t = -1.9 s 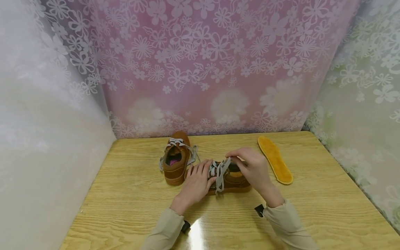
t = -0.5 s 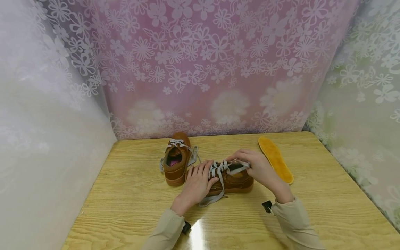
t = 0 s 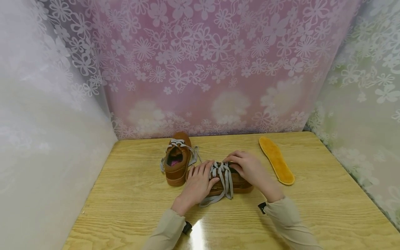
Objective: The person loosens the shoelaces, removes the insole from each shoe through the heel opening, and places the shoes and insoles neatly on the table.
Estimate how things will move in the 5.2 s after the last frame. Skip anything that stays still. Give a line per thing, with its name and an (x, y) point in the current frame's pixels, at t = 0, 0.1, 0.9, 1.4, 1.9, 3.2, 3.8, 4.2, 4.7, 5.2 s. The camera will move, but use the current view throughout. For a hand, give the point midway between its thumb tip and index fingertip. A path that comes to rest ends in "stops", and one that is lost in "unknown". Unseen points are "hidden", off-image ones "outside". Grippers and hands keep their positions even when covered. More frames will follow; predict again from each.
grey shoelace: (223, 177) (222, 177) (222, 175) (222, 172) (222, 168) (219, 172) stops
right hand: (231, 162) (230, 162) (233, 152) (230, 152) (233, 131) (226, 159) (226, 174) (225, 170) (226, 177) (223, 174)

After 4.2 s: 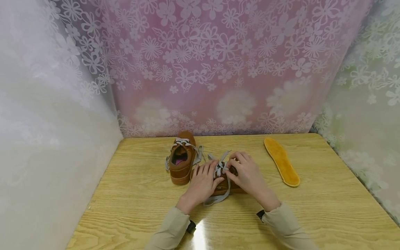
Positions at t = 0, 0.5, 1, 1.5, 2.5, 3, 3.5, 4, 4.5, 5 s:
right hand: (230, 170) (231, 177) (228, 174) (230, 178) (234, 160) (233, 159) (229, 166) (231, 166) (229, 165) (228, 166)

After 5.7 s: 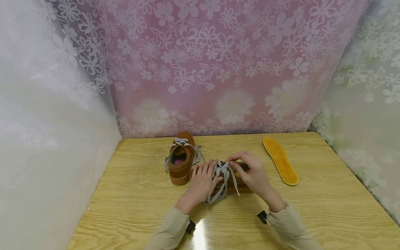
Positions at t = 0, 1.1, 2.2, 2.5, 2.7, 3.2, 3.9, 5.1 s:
right hand: (231, 162) (235, 150) (234, 145) (226, 163) (224, 169) (225, 166) (232, 149) (233, 157)

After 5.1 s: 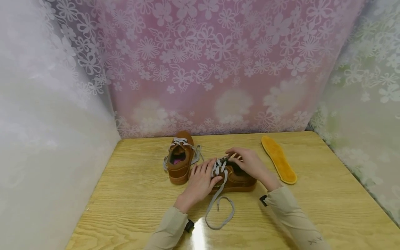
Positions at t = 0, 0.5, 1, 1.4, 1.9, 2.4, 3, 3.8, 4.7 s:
right hand: (231, 156) (240, 161) (239, 159) (237, 163) (231, 166) (236, 170) (236, 175) (241, 178) (243, 177)

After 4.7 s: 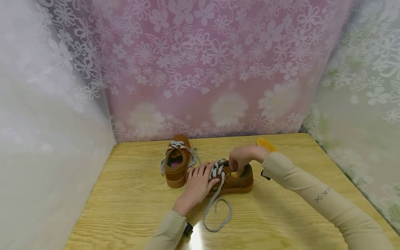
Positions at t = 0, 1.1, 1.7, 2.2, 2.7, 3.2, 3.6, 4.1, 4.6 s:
yellow fleece insole: (236, 174) (240, 171) (240, 169) (247, 169) (244, 172) (241, 171) (243, 169) (249, 167) (252, 166)
right hand: (240, 174) (239, 169) (238, 163) (253, 161) (241, 170) (245, 176) (256, 169) (253, 171) (256, 168)

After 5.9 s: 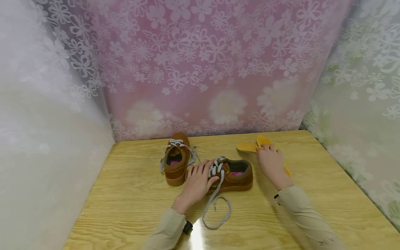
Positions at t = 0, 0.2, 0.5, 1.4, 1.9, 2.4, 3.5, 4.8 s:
brown suede shoe: (221, 176) (221, 176) (221, 176) (221, 176) (221, 176) (220, 178) (225, 187) (215, 189)
grey shoelace: (222, 174) (222, 174) (222, 174) (222, 174) (222, 174) (221, 180) (215, 179) (215, 173)
yellow fleece insole: (258, 151) (253, 160) (253, 165) (252, 158) stops
right hand: (261, 153) (260, 164) (256, 163) (250, 154) (228, 153) (229, 159) (236, 173) (233, 177)

